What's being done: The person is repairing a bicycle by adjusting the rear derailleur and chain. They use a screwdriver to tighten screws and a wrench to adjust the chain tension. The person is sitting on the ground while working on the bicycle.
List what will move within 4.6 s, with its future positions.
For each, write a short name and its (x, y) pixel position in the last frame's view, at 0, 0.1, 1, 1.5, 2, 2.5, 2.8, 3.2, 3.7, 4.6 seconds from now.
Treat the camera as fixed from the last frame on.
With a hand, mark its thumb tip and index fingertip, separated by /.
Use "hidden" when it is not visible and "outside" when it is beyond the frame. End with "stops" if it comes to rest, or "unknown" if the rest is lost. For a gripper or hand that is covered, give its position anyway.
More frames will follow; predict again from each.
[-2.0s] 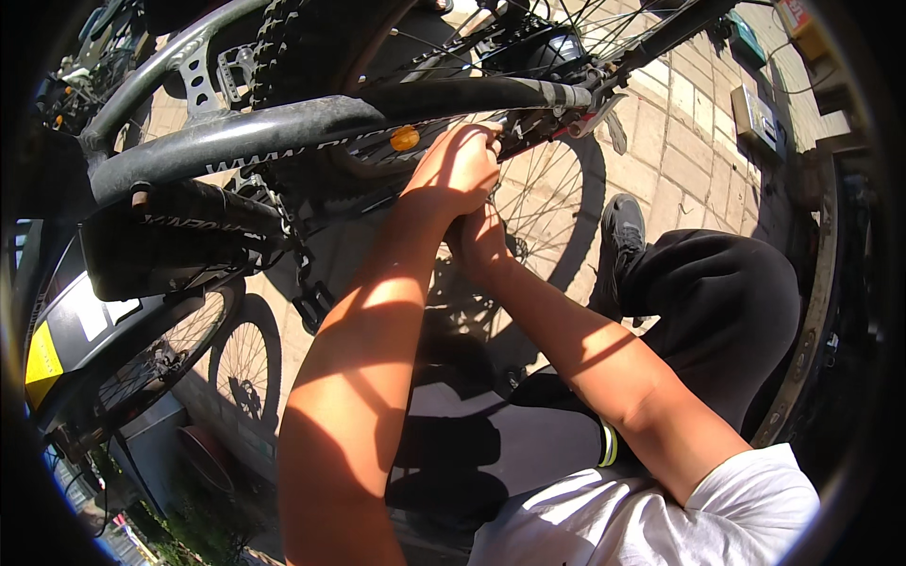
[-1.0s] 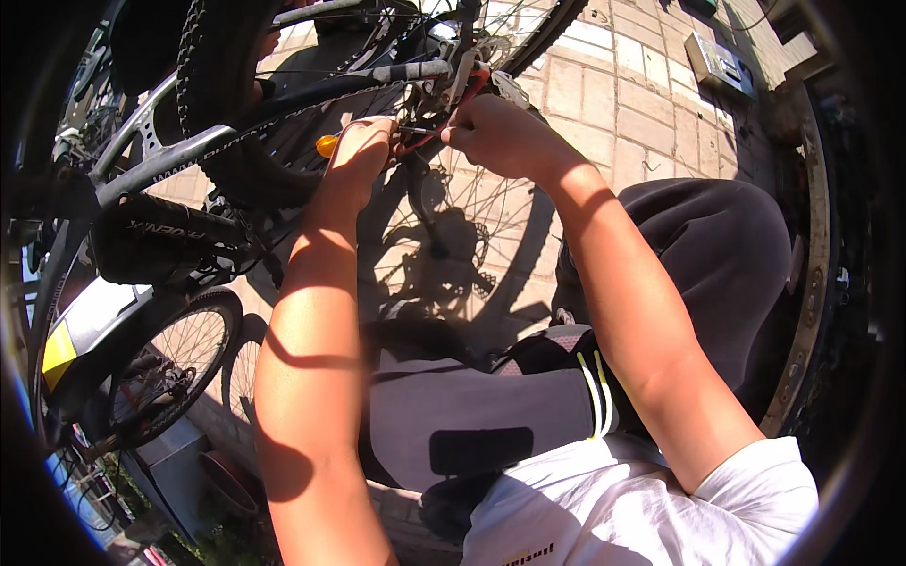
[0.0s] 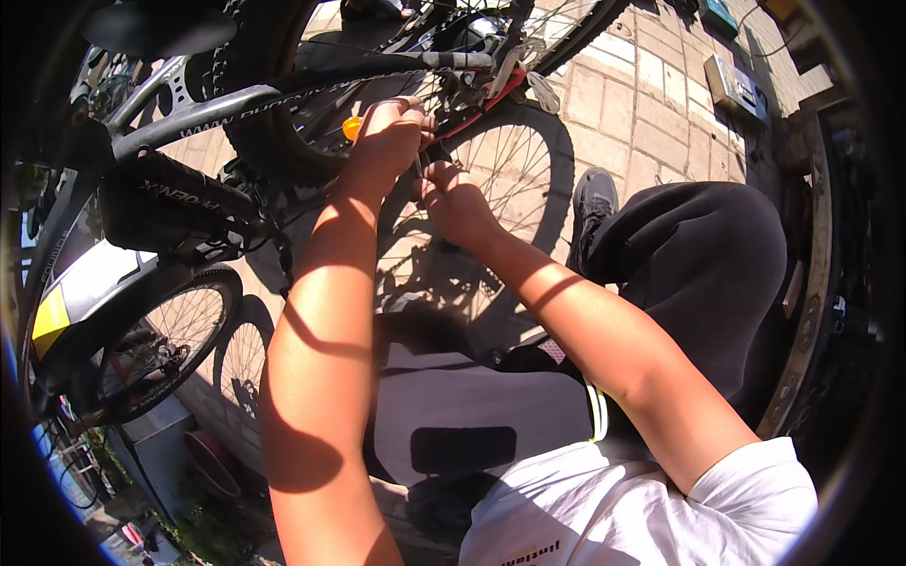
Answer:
metal hex key: (419, 164) (419, 171) (426, 150) (431, 137) (448, 146) outside (552, 33) (617, 66) (541, 32) hidden
left hand: (420, 109)/(422, 105) (418, 117)/(417, 119) (407, 128)/(413, 112) (423, 118)/(432, 123) (419, 120)/(423, 120) (430, 115)/(429, 106) (451, 99)/(464, 83) (484, 91)/(493, 79) (482, 100)/(484, 85) (440, 67)/(452, 61)
right hand: (421, 181)/(422, 182) (415, 178)/(414, 172) (388, 183)/(388, 172) (435, 154)/(443, 176) (470, 165)/(482, 163) (504, 5)/outside outside (632, 68)/(635, 64) (572, 31)/(563, 27) (560, 22)/(559, 23)

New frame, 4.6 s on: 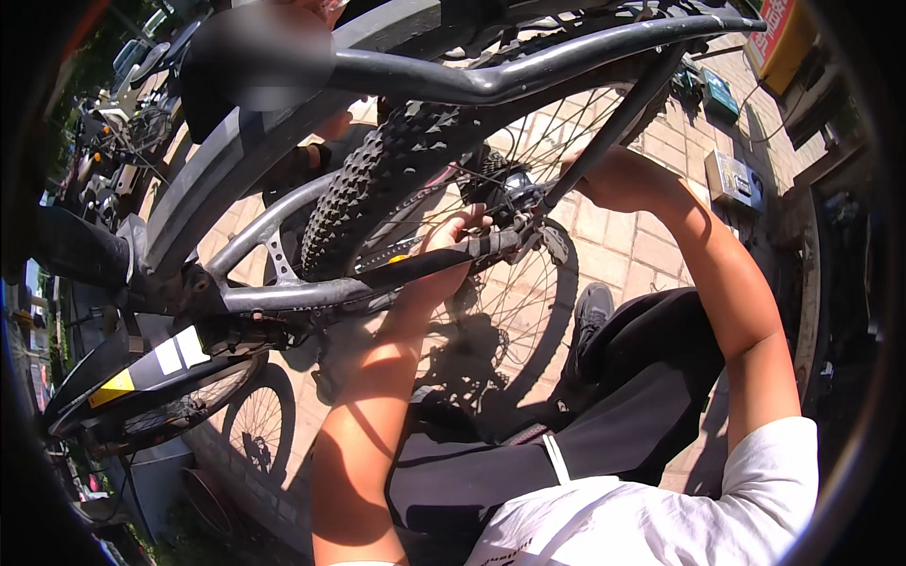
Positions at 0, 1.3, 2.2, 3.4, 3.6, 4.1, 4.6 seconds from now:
left hand: (477, 218)/(486, 208) (495, 215)/(510, 200) (486, 217)/(494, 205) (456, 234)/(459, 236) (463, 234)/(465, 236) (476, 235)/(476, 236) (467, 245)/(471, 259)
right hand: (579, 184)/(578, 182) (571, 146)/(559, 137) (539, 234)/(533, 223) (545, 223)/(556, 219) (544, 222)/(554, 220) (539, 223)/(550, 220) (530, 237)/(542, 232)

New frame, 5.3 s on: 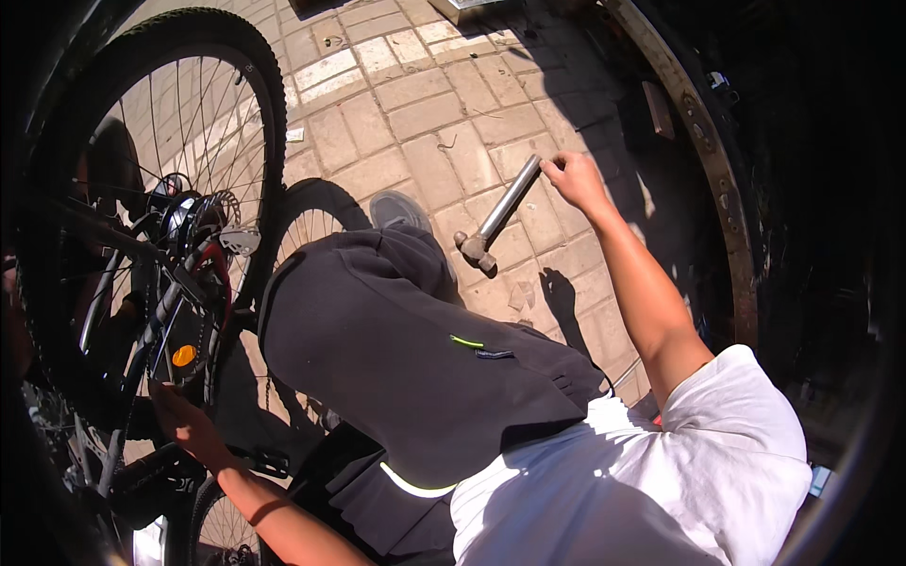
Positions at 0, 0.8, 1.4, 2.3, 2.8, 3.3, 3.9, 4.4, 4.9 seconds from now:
metal hex key: (166, 354) hidden hidden hidden hidden hidden hidden (171, 394) hidden
hammer with steel pipe handle: (504, 209) (509, 211) (510, 8) (270, 383) (256, 367) (269, 364) (290, 363) (293, 373) (242, 397)
left hand: (157, 385)/(166, 382) (154, 391)/(171, 388) (161, 370)/(162, 358) (177, 384)/(174, 351) (178, 389)/(164, 356) (186, 374)/(160, 350) (187, 369)/(162, 351) (158, 413)/(163, 391) (386, 538)/(392, 529)
right hand: (540, 165)/(550, 166) (488, 215)/(501, 224) (465, 40)/(488, 54) (270, 424)/(277, 419) (246, 407)/(256, 406) (266, 412)/(281, 412) (279, 419)/(291, 406) (319, 434)/(327, 407) (299, 429)/(293, 413)

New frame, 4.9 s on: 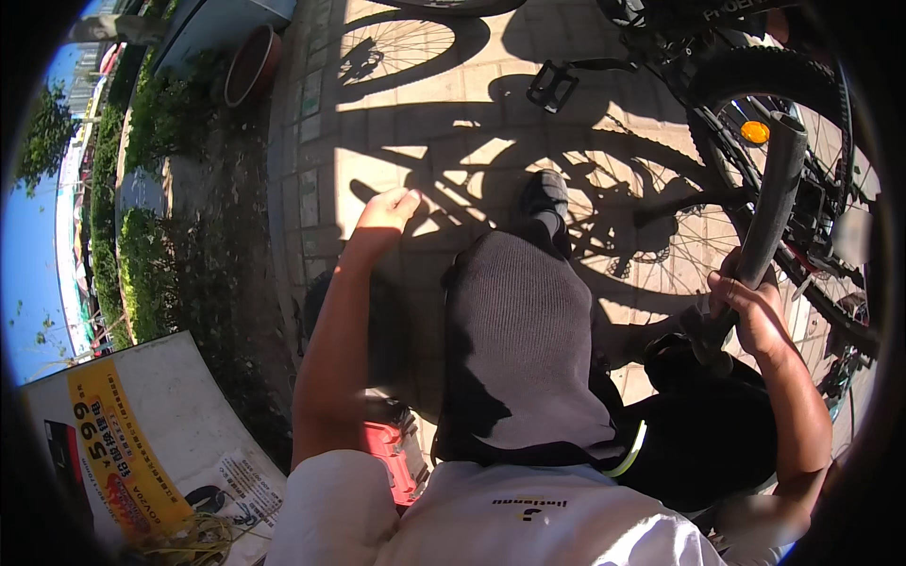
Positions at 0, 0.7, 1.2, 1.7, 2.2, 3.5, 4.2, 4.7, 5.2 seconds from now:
hammer with steel pipe handle: (760, 241) (601, 223) (449, 218) (411, 477) outside outside hidden hidden hidden
left hand: (421, 194)/(424, 200) (499, 453)/(500, 448) (502, 440)/(505, 438) (495, 496)/(497, 491) outside outside outside outside outside

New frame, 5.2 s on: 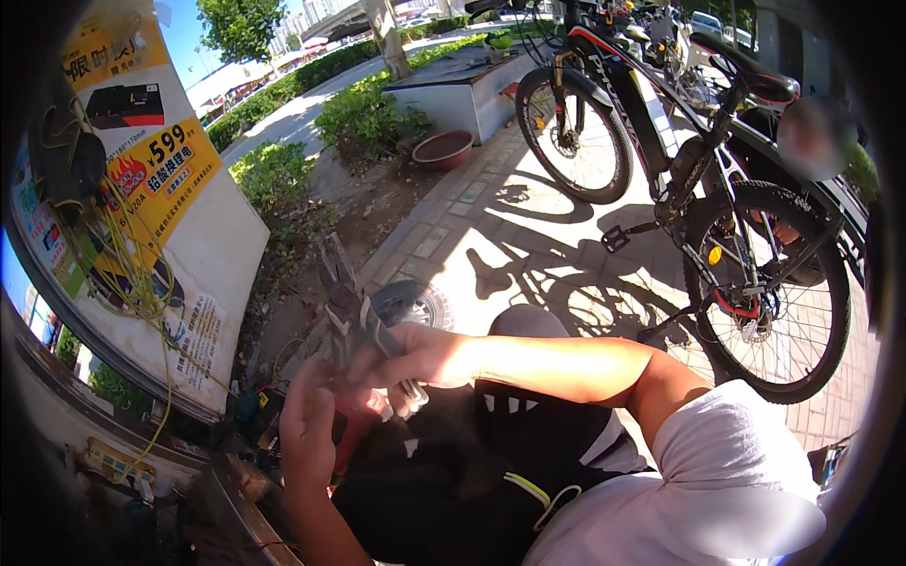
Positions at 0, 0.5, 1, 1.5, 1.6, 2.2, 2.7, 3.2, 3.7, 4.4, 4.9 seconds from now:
locking pliers: (361, 323) (541, 186) (661, 187) (676, 258) (679, 264) (709, 248) (718, 249) (716, 247) (721, 247) (729, 281) (660, 315)
left hand: (322, 386)/(324, 360) (453, 269)/(454, 263) (612, 205)/(608, 198) (655, 240)/(661, 246) (664, 249)/(664, 250) (717, 256)/(726, 240) (725, 252)/(732, 244) (725, 247)/(730, 243) (728, 248)/(731, 244) (713, 255)/(726, 260) (727, 245)/(726, 256)
right hand: (377, 382)/(368, 388) (533, 223)/(518, 210) (647, 220)/(633, 196) (653, 249)/(657, 238) (654, 261)/(658, 253) (671, 240)/(674, 239) (677, 242)/(680, 244) (684, 238)/(688, 237) (685, 240)/(684, 240) (719, 282)/(716, 294) (660, 330)/(662, 336)

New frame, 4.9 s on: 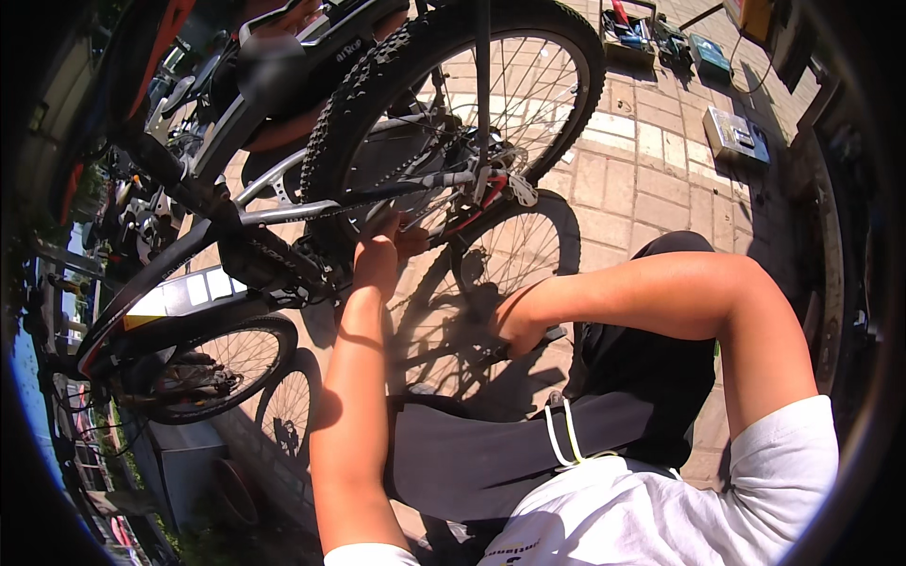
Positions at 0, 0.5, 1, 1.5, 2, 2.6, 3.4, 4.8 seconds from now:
metal hex key: (413, 219) (421, 209) (406, 206) (401, 214) (385, 209) (386, 207) (395, 213) (402, 211)
left hand: (390, 219)/(405, 221) (389, 222)/(401, 220) (373, 228)/(388, 212) (362, 228)/(376, 229) (346, 229)/(354, 224) (353, 223)/(362, 216) (367, 217)/(377, 225) (391, 212)/(396, 231)
right hand: (511, 354)/(511, 340) (507, 354)/(504, 341) (445, 281)/(445, 281) (408, 203)/(401, 203) (408, 198)/(403, 201) (410, 207)/(409, 199) (421, 210)/(420, 202) (436, 196)/(430, 196)

